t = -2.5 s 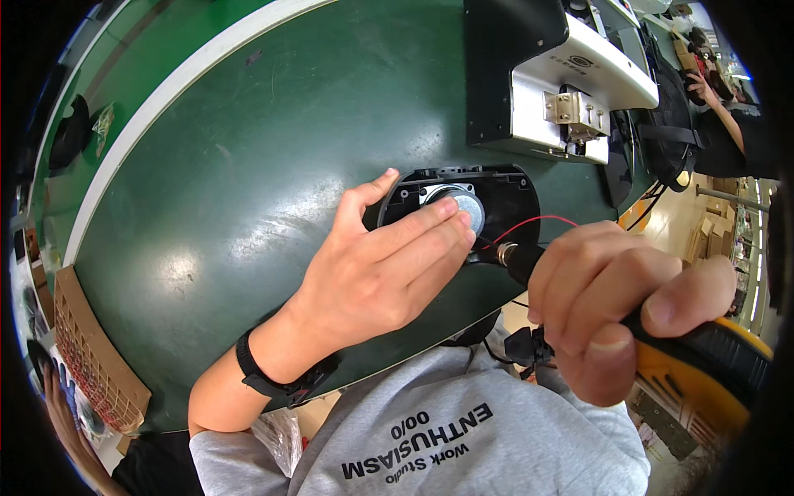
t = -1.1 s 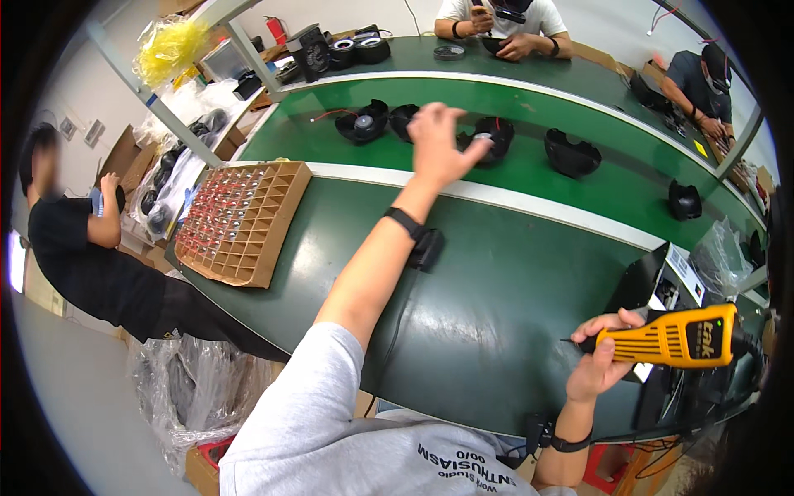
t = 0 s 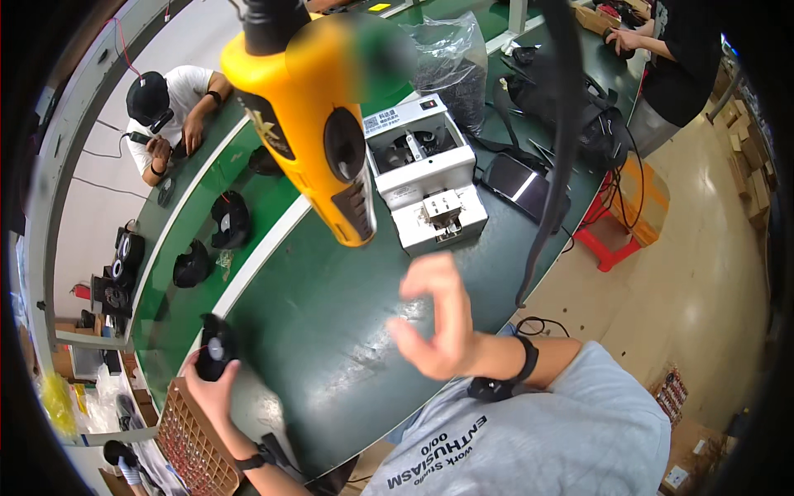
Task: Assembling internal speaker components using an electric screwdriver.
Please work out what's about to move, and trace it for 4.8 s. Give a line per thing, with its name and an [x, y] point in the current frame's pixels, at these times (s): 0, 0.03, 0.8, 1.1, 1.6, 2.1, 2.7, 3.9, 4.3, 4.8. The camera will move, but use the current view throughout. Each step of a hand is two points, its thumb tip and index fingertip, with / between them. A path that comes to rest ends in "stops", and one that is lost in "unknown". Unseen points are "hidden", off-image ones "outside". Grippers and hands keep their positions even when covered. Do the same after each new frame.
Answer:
black housing with speaker: [216, 347] [224, 350] [367, 325] [385, 329] [389, 331] [388, 330] [389, 330] [387, 329] [402, 322] [386, 329]
left hand: [233, 363]/[202, 351] [245, 363]/[211, 350] [382, 357]/[344, 291] [410, 353]/[366, 301] [418, 361]/[370, 309] [403, 350]/[370, 308] [398, 350]/[370, 307] [404, 359]/[393, 330] [407, 355]/[394, 330] [413, 359]/[379, 316]
right hand: [392, 322]/[405, 274] [383, 345]/[384, 298] [379, 295]/[373, 281] [397, 328]/[400, 315] [394, 333]/[400, 314] [396, 332]/[400, 315] [398, 333]/[400, 313] [399, 328]/[388, 309] [482, 124]/[456, 91] [407, 328]/[401, 313]

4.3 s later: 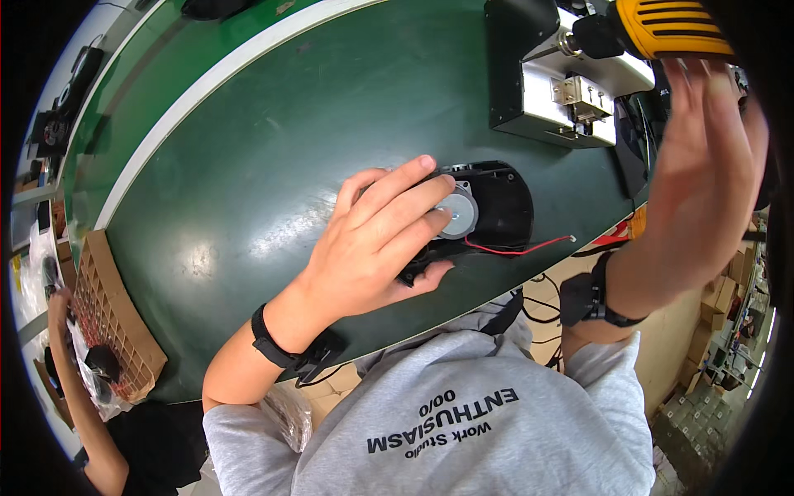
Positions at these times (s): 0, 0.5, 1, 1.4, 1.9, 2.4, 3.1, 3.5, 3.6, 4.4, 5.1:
yellow electric screwdriver: [664, 27] [664, 27] [664, 27] [664, 27] [664, 27] [664, 27] [664, 27] [664, 27] [660, 45] [751, 140] [672, 209]
left hand: [433, 260]/[446, 221] [443, 270]/[449, 195] [436, 262]/[450, 186] unknown

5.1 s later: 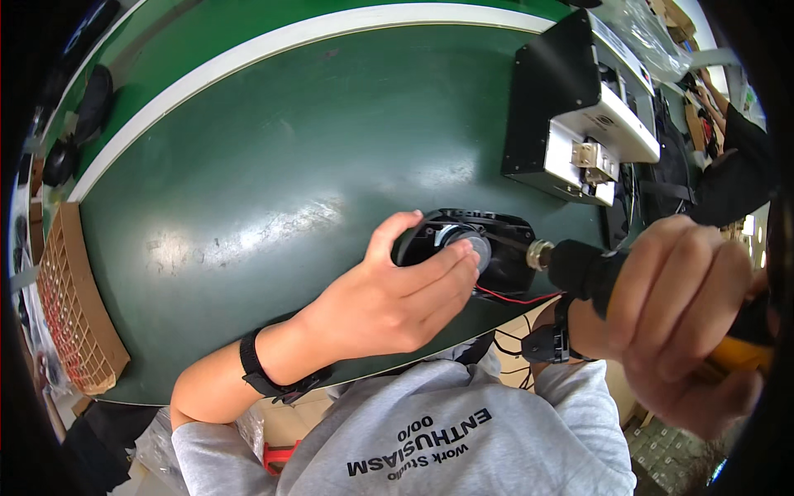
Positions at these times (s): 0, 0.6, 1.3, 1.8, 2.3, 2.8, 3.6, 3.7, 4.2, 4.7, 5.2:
yellow electric screwdriver: [682, 310] [605, 263] [596, 265] [617, 262] [742, 248] [733, 238] [649, 323] [648, 321] [644, 319] [648, 312] [681, 324]
black housing with speaker: [465, 252] [465, 248] [463, 249] [457, 245] [470, 234] [471, 233] [460, 233] [460, 232] [461, 236] [458, 231] [453, 234]
left hand: [440, 285]/[458, 274] [449, 291]/[458, 283] [450, 304]/[463, 272] [443, 300]/[457, 274] [429, 279]/[460, 254] [421, 278]/[449, 251] [425, 286]/[453, 260] [425, 287]/[454, 261] [425, 289]/[451, 263] [425, 286]/[453, 264] [424, 276]/[449, 245]

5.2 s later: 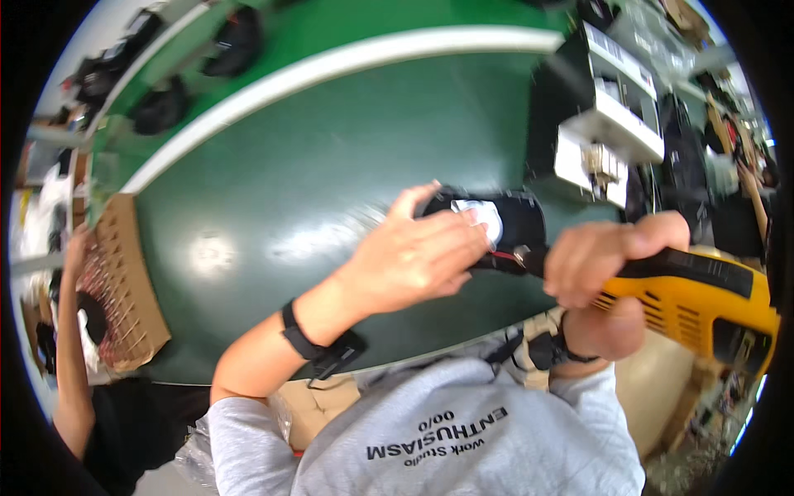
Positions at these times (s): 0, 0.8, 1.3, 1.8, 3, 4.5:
yellow electric screwdriver: [676, 295] [677, 120] [600, 85] [604, 72] [671, 160] [679, 133]
black housing with speaker: [480, 228] outside outside stops
left hand: [459, 273]/[481, 244] [350, 23]/outside [437, 143]/[448, 91] [455, 172]/[461, 149] [472, 182]/[476, 173] [199, 90]/[180, 90]
right hand: [634, 310]/[639, 225] [504, 151]/[495, 125] [485, 171]/[470, 106] [454, 144]/[421, 119] [476, 148]/[430, 123] [476, 143]/[427, 123]

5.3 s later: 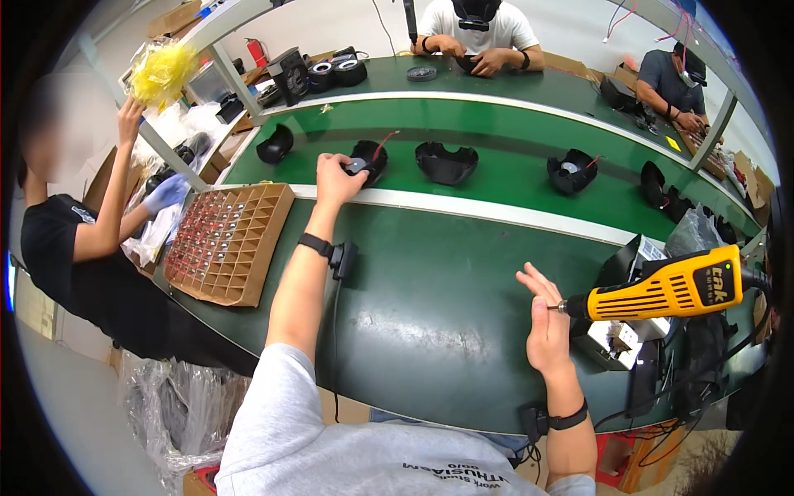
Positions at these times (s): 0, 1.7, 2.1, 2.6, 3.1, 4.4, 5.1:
yellow electric screwdriver: [664, 289] [654, 304] [654, 304] [654, 304] [654, 304] [691, 341] [683, 343]
black housing with speaker: [365, 164] [535, 356] stops
left hand: [363, 172]/[347, 163] [509, 389]/[544, 330] [511, 388]/[544, 330] [514, 383]/[545, 330] [513, 385]/[543, 342] [503, 388]/[528, 373] [507, 382]/[527, 373]
right hand: [537, 297]/[523, 277] [533, 365]/[550, 356] [533, 365]/[549, 354] [533, 367]/[549, 354] [533, 368]/[549, 355] [712, 333]/[708, 307] [690, 329]/[689, 315]

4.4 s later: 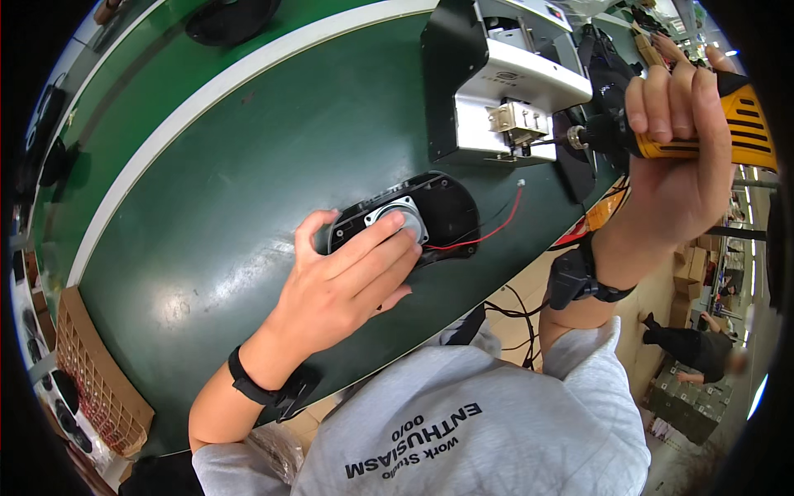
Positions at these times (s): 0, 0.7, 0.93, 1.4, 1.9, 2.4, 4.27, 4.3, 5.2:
yellow electric screwdriver: [695, 126] [689, 135] [684, 170] [319, 235] [295, 212] [300, 215] [709, 147] [703, 143] [548, 261]
right hand: [719, 109]/[691, 60] [679, 99]/[665, 73] [733, 167]/[713, 73] [560, 389]/[605, 145] [490, 323]/[459, 108] [494, 317]/[448, 108] [703, 116]/[696, 63] [693, 108]/[690, 63] [635, 349]/[679, 227]

